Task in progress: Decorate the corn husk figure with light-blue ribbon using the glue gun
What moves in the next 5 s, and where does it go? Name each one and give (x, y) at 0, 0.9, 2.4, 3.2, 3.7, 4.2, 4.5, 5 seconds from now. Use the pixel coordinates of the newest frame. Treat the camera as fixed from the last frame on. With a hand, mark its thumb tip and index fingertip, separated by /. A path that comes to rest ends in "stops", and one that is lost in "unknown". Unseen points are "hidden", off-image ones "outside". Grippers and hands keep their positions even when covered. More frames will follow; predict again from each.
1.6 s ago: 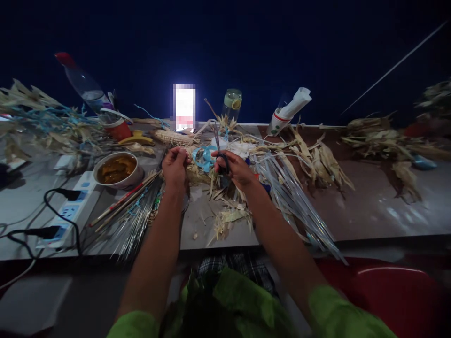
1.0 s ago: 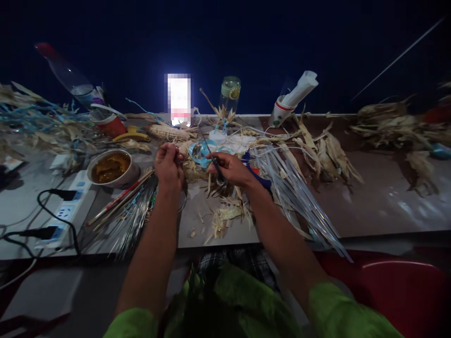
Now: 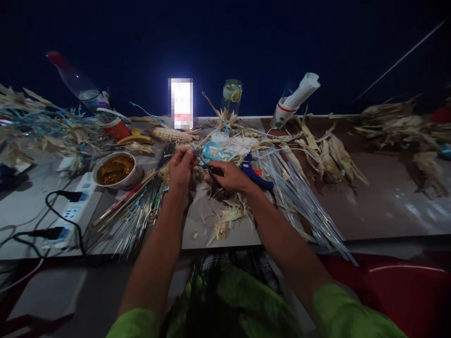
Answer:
black-handled scissors: (210, 170) (210, 168) (212, 171) (222, 152) (222, 158) hidden hidden hidden
small folded corn husk piece: (195, 155) (195, 155) (195, 158) (194, 155) (199, 154) (209, 158) (210, 160) (213, 156)
left hand: (194, 149)/(192, 153) (194, 150)/(192, 154) (196, 151)/(193, 157) (192, 152)/(186, 156) (200, 155)/(197, 157) (210, 161)/(207, 162) (211, 163)/(209, 163) (213, 160)/(211, 157)
right hand: (204, 179)/(200, 168) (206, 175)/(203, 167) (204, 177)/(201, 175) (220, 163)/(223, 146) (224, 164)/(222, 152) (216, 157)/(212, 155) (213, 163)/(211, 163) (215, 156)/(215, 161)

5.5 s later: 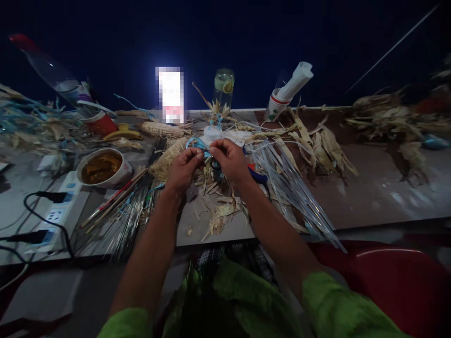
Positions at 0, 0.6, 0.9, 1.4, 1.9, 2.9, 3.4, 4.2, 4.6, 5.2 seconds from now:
small folded corn husk piece: (206, 152) (209, 155) (223, 160) (223, 159) (204, 165) (201, 158) (204, 154) (204, 162) (208, 155) (210, 154)
left hand: (204, 154)/(202, 156) (207, 157)/(206, 164) (222, 194)/(217, 193) (215, 191)/(218, 194) (200, 167)/(204, 168) (198, 153)/(198, 156) (196, 155)/(195, 157) (199, 160)/(198, 165) (204, 156)/(204, 162) (212, 162)/(210, 163)
right hand: (209, 150)/(208, 151) (212, 152)/(212, 153) (222, 142)/(222, 145) (221, 146)/(222, 147) (211, 170)/(208, 174) (206, 159)/(203, 160) (212, 151)/(211, 154) (209, 160)/(208, 161) (212, 151)/(211, 154) (213, 150)/(212, 150)

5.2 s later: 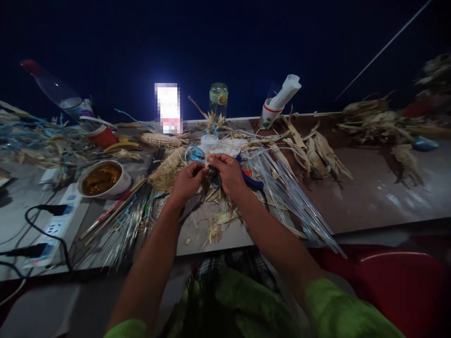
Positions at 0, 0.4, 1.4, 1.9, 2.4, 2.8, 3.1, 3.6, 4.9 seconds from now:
left hand: (208, 170)/(206, 172) (206, 170)/(205, 173) (205, 169)/(206, 173) (202, 168)/(203, 171) (205, 169)/(205, 173) (197, 163)/(196, 173) (198, 161)/(198, 172) (198, 157)/(197, 169) (146, 178)/(148, 178)

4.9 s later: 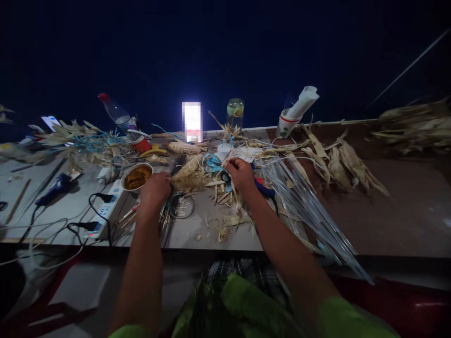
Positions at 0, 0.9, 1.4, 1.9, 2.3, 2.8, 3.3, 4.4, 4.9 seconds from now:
left hand: (170, 178)/(171, 179) (170, 183)/(170, 177) (173, 179)/(173, 177) (178, 175)/(176, 176) (174, 168)/(175, 168) (178, 164)/(177, 161) (176, 161)/(177, 158) (177, 154)/(177, 157) unknown

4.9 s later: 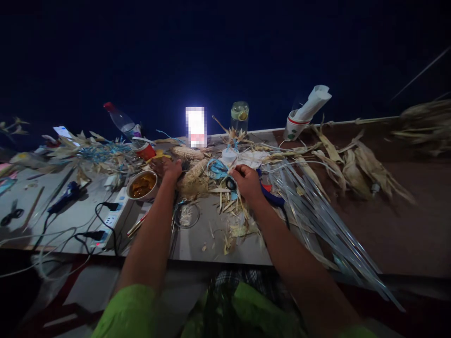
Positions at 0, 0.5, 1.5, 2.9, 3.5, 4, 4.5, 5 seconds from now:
small folded corn husk piece: (230, 171) (232, 170) (232, 169) (239, 166) (241, 164) (235, 167) (231, 170) (229, 172)
right hand: (231, 170)/(232, 173) (231, 169)/(233, 173) (233, 169)/(234, 173) (239, 164)/(240, 169) (241, 163)/(241, 168) (235, 165)/(236, 169) (234, 168)/(236, 172) (230, 170)/(232, 174)

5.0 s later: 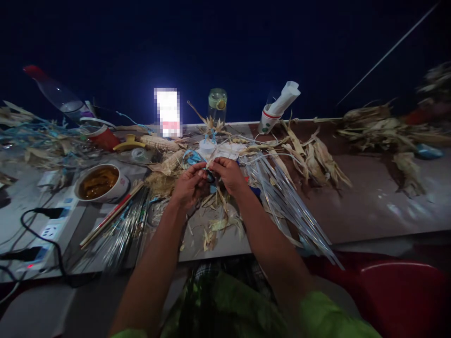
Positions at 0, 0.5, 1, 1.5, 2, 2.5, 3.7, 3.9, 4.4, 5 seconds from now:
small folded corn husk piece: (208, 165) (207, 165) (206, 166) (206, 166) (205, 165) (204, 165) (195, 166) (189, 159) (198, 163) (191, 160)
left hand: (207, 172)/(205, 165) (207, 172)/(205, 169) (209, 172)/(205, 171) (209, 173)/(205, 171) (208, 172)/(205, 171) (206, 171)/(203, 171) (198, 170)/(193, 169) (193, 168)/(187, 167) (201, 171)/(196, 170) (193, 167)/(189, 166)
right hand: (209, 163)/(210, 167) (208, 165)/(210, 169) (207, 165)/(208, 169) (206, 166)/(207, 169) (206, 166)/(207, 169) (205, 166)/(205, 168) (205, 166)/(204, 169) (201, 175)/(200, 169) (202, 171)/(207, 155) (224, 154)/(225, 148)

